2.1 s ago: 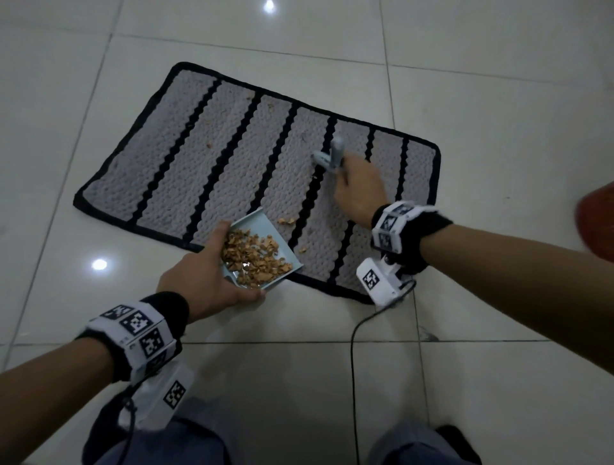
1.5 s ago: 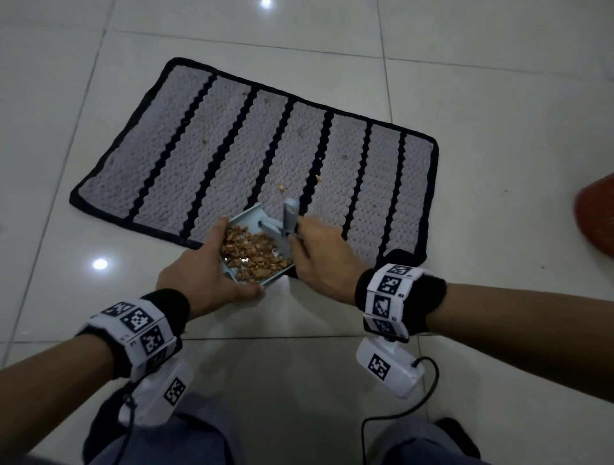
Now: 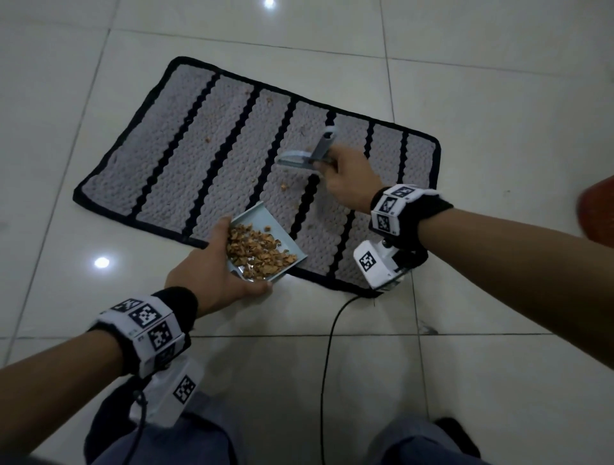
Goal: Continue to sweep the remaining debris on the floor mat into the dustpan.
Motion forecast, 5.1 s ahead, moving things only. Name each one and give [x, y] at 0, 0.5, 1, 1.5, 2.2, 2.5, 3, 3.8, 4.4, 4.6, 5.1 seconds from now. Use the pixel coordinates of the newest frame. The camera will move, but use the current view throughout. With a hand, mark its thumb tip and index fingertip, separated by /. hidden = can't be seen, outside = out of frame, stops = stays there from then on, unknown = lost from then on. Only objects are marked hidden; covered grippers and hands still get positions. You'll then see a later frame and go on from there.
small light blue dustpan: [263, 245] [259, 229] [261, 232] [257, 231] [245, 230] [242, 228] [244, 217] [296, 184] [291, 190] stops
blue hand brush with white bristles: [310, 158] [329, 172] [327, 190] [285, 239] [279, 167] [259, 210] [287, 171] [333, 154] [357, 147] [356, 158] [356, 174]
pile of brown crumbs: [256, 252] [252, 236] [254, 238] [249, 242] [239, 238] [239, 237] [239, 225] [289, 189] [284, 195] stops
left hand: [272, 284]/[229, 215] [267, 268]/[226, 199] [268, 270]/[228, 205] [267, 273]/[226, 205] [263, 267]/[210, 207] [264, 267]/[213, 209] [261, 255]/[211, 193] [296, 218]/[273, 155] [292, 224]/[263, 160] stops
right hand: [319, 162]/[311, 159] [337, 175]/[329, 172] [328, 205]/[326, 199] [291, 247]/[281, 241] [289, 178]/[283, 177] [273, 220]/[265, 216] [294, 178]/[285, 178] [338, 157]/[333, 160] [359, 149]/[354, 148] [359, 164]/[353, 165] [361, 175]/[357, 177]

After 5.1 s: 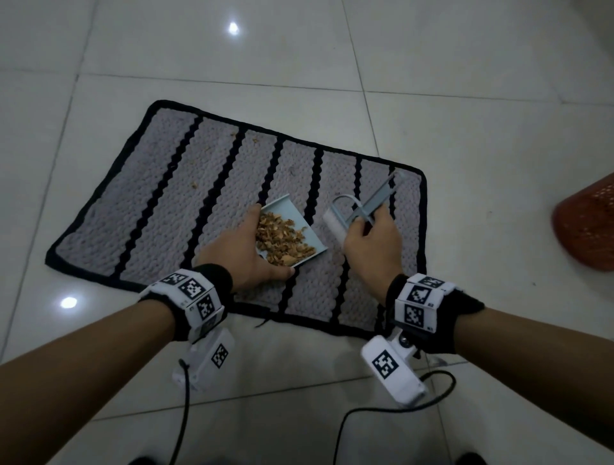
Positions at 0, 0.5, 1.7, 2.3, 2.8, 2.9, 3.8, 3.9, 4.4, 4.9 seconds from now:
small light blue dustpan: [288, 233] [251, 231] [176, 216] [177, 195] [174, 196] [169, 197] [165, 201] [169, 199] [223, 160] [234, 164]
blue hand brush with white bristles: [354, 214] [374, 168] [222, 126] [200, 142] [187, 124] [177, 125] [244, 131] [263, 120] [280, 123] [279, 123]
pile of brown crumbs: [282, 240] [246, 238] [172, 224] [174, 202] [172, 203] [167, 204] [162, 209] [165, 207] [219, 166] [229, 171]
left hand: [293, 270]/[257, 202] [270, 264]/[221, 215] [201, 240]/[138, 206] [196, 221]/[139, 181] [198, 220]/[140, 189] [196, 218]/[138, 194] [190, 229]/[135, 190] [192, 229]/[142, 188] [238, 191]/[194, 140] [250, 192]/[205, 156]
right hand: [360, 214]/[355, 217] [379, 161]/[375, 160] [232, 132]/[223, 127] [214, 155]/[206, 153] [202, 131]/[187, 120] [197, 133]/[177, 124] [254, 137]/[249, 136] [269, 126]/[264, 121] [286, 128]/[282, 125] [283, 129]/[278, 123]

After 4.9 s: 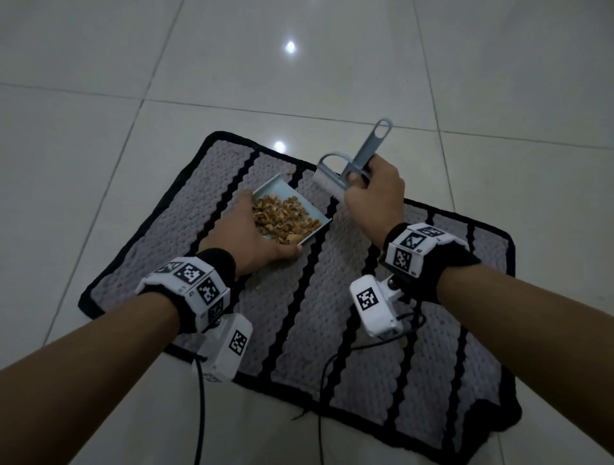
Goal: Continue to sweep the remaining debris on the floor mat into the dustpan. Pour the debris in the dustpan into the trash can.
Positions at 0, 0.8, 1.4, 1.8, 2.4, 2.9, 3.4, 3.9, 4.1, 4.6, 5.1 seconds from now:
small light blue dustpan: [289, 212] [270, 213] [270, 214] [266, 230] [251, 232] [211, 344] [219, 343] [243, 309] [269, 292] [481, 315] outside
blue hand brush with white bristles: [346, 171] [329, 161] [314, 168] [346, 192] [346, 227] [290, 277] [292, 304] [438, 263] [490, 265] outside hidden
pile of brown crumbs: [283, 219] [266, 219] [265, 221] [260, 236] [244, 239] [204, 354] [213, 352] [235, 318] [260, 299] [471, 319] outside
left hand: [304, 249]/[258, 197] [293, 245]/[237, 196] [288, 250]/[234, 193] [267, 271]/[238, 194] [252, 281]/[225, 200] [218, 415]/[178, 299] [234, 401]/[182, 304] [254, 376]/[210, 269] [280, 349]/[246, 268] [502, 390]/[454, 281] outside
right hand: [351, 177]/[346, 171] [339, 162]/[331, 161] [323, 182]/[317, 177] [349, 198]/[344, 194] [352, 227]/[346, 228] [292, 279]/[288, 277] [297, 307]/[294, 311] [443, 260]/[434, 256] [494, 264]/[487, 255] outside unknown

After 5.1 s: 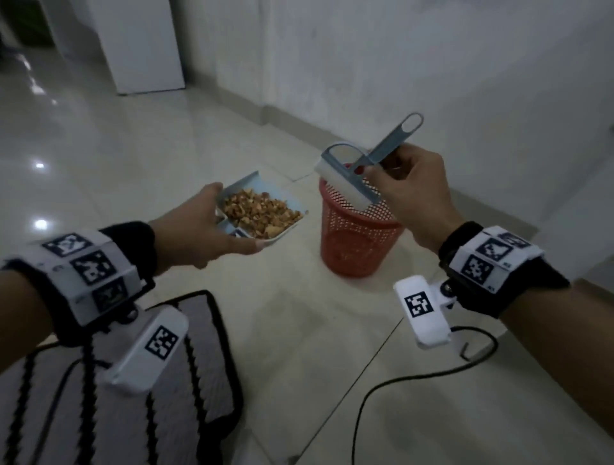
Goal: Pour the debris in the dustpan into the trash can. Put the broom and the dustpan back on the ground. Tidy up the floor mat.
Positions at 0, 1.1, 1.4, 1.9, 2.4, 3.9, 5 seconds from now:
small light blue dustpan: [261, 207] [361, 175] [354, 172] [368, 159] [367, 162] [418, 322] [407, 310]
blue hand brush with white bristles: [358, 169] [400, 179] [394, 171] [402, 165] [400, 162] [417, 320] [408, 304]
left hand: [264, 239]/[240, 194] [341, 188]/[371, 148] [334, 186]/[364, 143] [355, 184]/[359, 126] [361, 188]/[355, 135] [400, 343]/[410, 327] [253, 373]/[253, 345]
right hand: [366, 165]/[365, 154] [405, 183]/[403, 178] [398, 173]/[394, 169] [398, 167]/[394, 175] [392, 165]/[387, 172] [414, 350]/[415, 353] [270, 368]/[263, 366]

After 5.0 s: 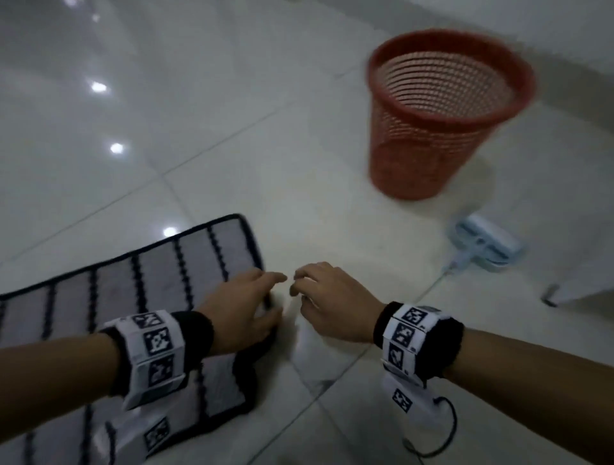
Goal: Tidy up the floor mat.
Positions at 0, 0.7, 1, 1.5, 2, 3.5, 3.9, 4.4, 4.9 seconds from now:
gray floor mat with black stripes: [120, 326] outside outside outside outside outside outside outside [3, 317]
left hand: [283, 307]/[285, 276] [160, 359]/[128, 318] [139, 337]/[108, 300] [137, 315]/[105, 282] [134, 313]/[105, 280] [137, 309]/[107, 277] [135, 309]/[107, 277] [138, 310]/[107, 277] [128, 306]/[97, 278]
right hand: [304, 302]/[297, 298] [177, 339]/[184, 280] [162, 314]/[159, 265] [155, 301]/[160, 255] [209, 310]/[206, 279] [182, 303]/[181, 271] [210, 311]/[211, 272] [227, 318]/[222, 281] [242, 315]/[242, 286]

